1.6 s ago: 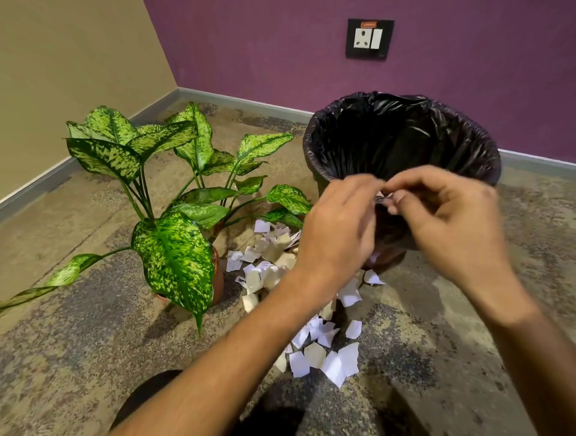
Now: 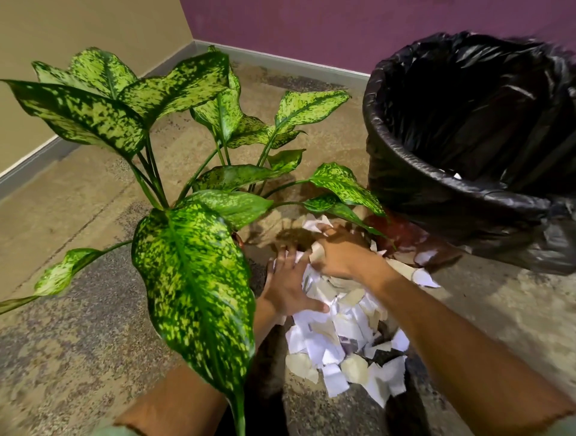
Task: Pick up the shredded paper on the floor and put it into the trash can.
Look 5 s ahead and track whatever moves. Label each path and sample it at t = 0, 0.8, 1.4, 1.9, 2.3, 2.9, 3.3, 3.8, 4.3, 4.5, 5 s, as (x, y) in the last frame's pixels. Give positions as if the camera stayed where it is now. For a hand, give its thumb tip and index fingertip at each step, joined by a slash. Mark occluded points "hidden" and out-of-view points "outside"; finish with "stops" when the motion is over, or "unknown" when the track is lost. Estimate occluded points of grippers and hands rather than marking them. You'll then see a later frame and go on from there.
pile of torn paper scraps: (342, 324) (376, 377) (375, 361) (385, 366) (394, 380) (405, 391) (419, 393) (416, 397) (416, 397) (415, 380) (376, 352)
left hand: (330, 311)/(310, 251) outside/(310, 327) (343, 381)/(352, 350) (370, 370)/(359, 350) (336, 340)/(342, 345) (352, 334)/(357, 338) (391, 322)/(395, 325) (533, 74)/(529, 93) (518, 197)/(557, 161) (445, 381)/(432, 331) (334, 432)/(342, 351)
right hand: (320, 268)/(321, 247) outside/(437, 339) (415, 413)/(401, 374) (424, 385)/(429, 384) (470, 370)/(475, 370) (557, 107)/(545, 109) (531, 123)/(521, 95) outside (497, 429)/(463, 386) outside/(445, 399) (392, 406)/(376, 355)

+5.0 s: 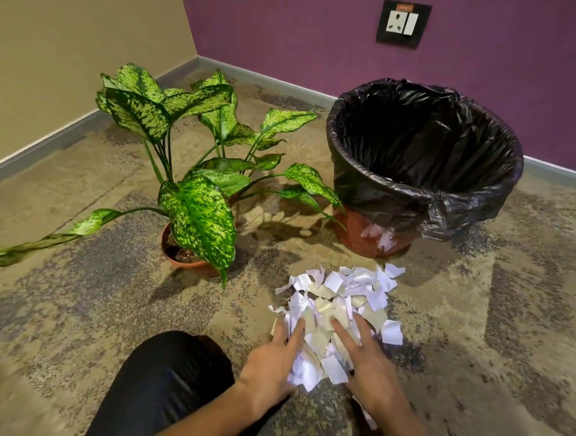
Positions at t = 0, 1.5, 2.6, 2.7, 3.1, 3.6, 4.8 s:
pile of torn paper scraps: (331, 319) (365, 284) (351, 329) (351, 329) (335, 318) (336, 317) (334, 314)
left hand: (292, 379)/(303, 315) (331, 256)/(354, 234) (408, 204)/(427, 170) (389, 287)/(401, 254) (303, 384)/(278, 299) (312, 371)/(275, 302) (306, 365)/(277, 306)
right hand: (339, 358)/(329, 316) (436, 200)/(437, 188) (445, 276)/(433, 260) (411, 334)/(399, 319) (359, 396)/(387, 356) (360, 352)/(387, 327) (360, 356)/(383, 324)

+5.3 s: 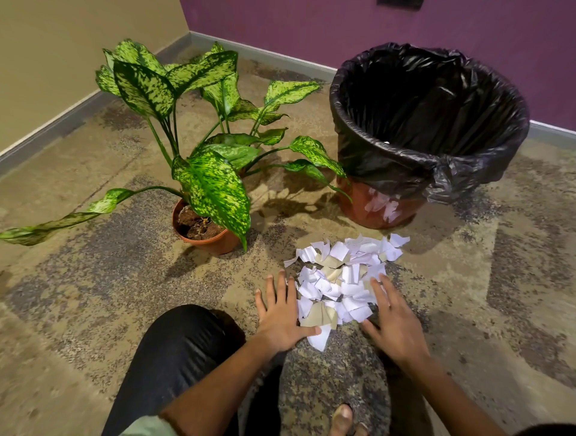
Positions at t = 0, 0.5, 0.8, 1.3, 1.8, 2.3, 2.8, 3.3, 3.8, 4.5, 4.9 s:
pile of torn paper scraps: (337, 280) (331, 274) (335, 270) (361, 254) (366, 247) (366, 247) (347, 261) (322, 268) (321, 269) (320, 272) (331, 254)
left hand: (324, 329)/(288, 275) (296, 289)/(312, 271) (308, 276)/(308, 275) (317, 245)/(318, 238) (365, 181)/(372, 168) (436, 94)/(438, 28) (339, 296)/(334, 255) (303, 322)/(286, 253) (302, 305)/(298, 251) (296, 273)/(304, 266) (293, 274)/(301, 262)
right hand: (359, 318)/(373, 280) (351, 286)/(337, 274) (363, 276)/(355, 273) (446, 140)/(445, 118) (434, 102)/(427, 80) (467, 166)/(456, 152) (385, 265)/(405, 243) (338, 282)/(353, 240) (331, 303)/(347, 250) (355, 291)/(336, 276) (399, 232)/(378, 216)

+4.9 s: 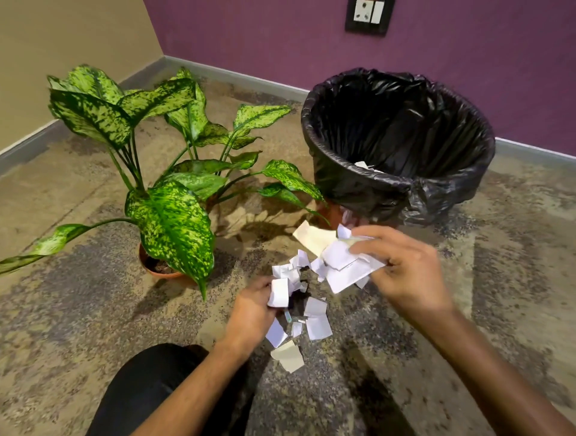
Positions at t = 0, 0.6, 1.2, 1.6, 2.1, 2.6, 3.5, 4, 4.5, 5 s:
pile of torn paper scraps: (311, 283) (312, 288) (321, 323) (321, 323) (299, 306) (289, 325) (291, 315) (293, 304) (297, 303) (300, 310)
left hand: (273, 304)/(281, 290) (290, 294)/(297, 282) (388, 119)/(392, 107) (380, 237)/(375, 206) (283, 360)/(260, 282) (289, 331)/(283, 279) (267, 315)/(282, 303) (270, 296)/(271, 282) (285, 290)/(293, 275) (356, 149)/(367, 124)
right hand: (379, 258)/(356, 243) (419, 135)/(400, 111) (401, 270)/(395, 264) (370, 296)/(368, 288) (309, 295)/(325, 253) (277, 331)/(276, 303) (306, 309)/(299, 299) (325, 273)/(316, 263) (384, 125)/(381, 125) (420, 126)/(404, 119)

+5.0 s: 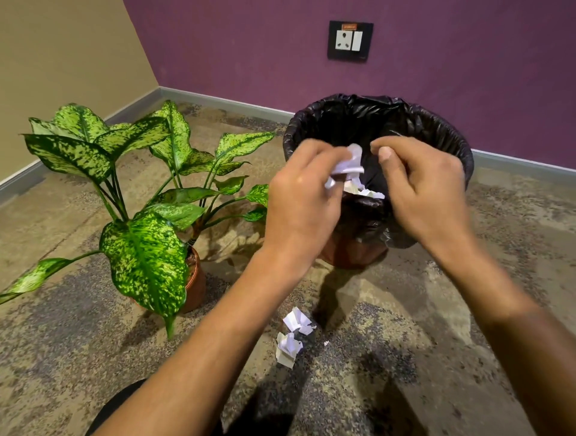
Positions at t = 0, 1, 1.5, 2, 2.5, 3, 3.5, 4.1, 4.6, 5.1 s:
pile of torn paper scraps: (292, 335) (292, 335) (292, 335) (281, 343) (311, 266) (371, 152) hidden hidden hidden hidden
left hand: (332, 174)/(340, 150) (298, 358)/(285, 298) (282, 392)/(264, 312) (277, 392)/(265, 314) stops
right hand: (391, 150)/(377, 143) (310, 375)/(327, 320) (306, 376)/(322, 308) (292, 353)/(280, 327) (324, 269)/(299, 250) (371, 172)/(365, 140) (316, 293)/(304, 282) (318, 333)/(316, 335) (319, 323)/(316, 325) (318, 308)/(311, 300)

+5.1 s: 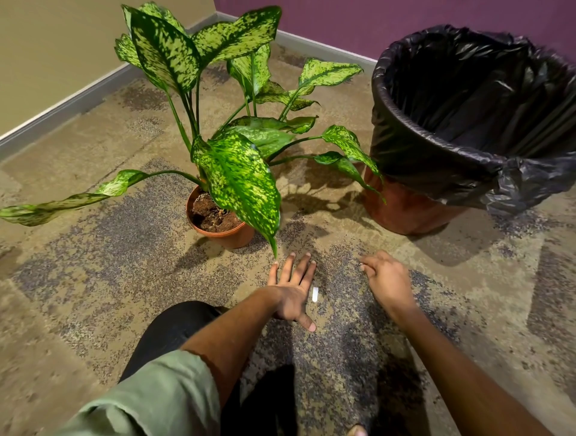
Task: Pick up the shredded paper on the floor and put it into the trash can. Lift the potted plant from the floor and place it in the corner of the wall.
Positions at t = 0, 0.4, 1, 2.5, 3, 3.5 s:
left hand: (316, 333)/(312, 262) (316, 333)/(311, 263) (315, 333)/(312, 263) (283, 286)/(278, 251) (211, 315)/(197, 258) (214, 305)/(194, 254)
right hand: (366, 267)/(359, 258) (331, 280)/(327, 279) (314, 293)/(314, 290) (376, 179)/(367, 174) (269, 226)/(280, 219) (225, 241)/(224, 201)

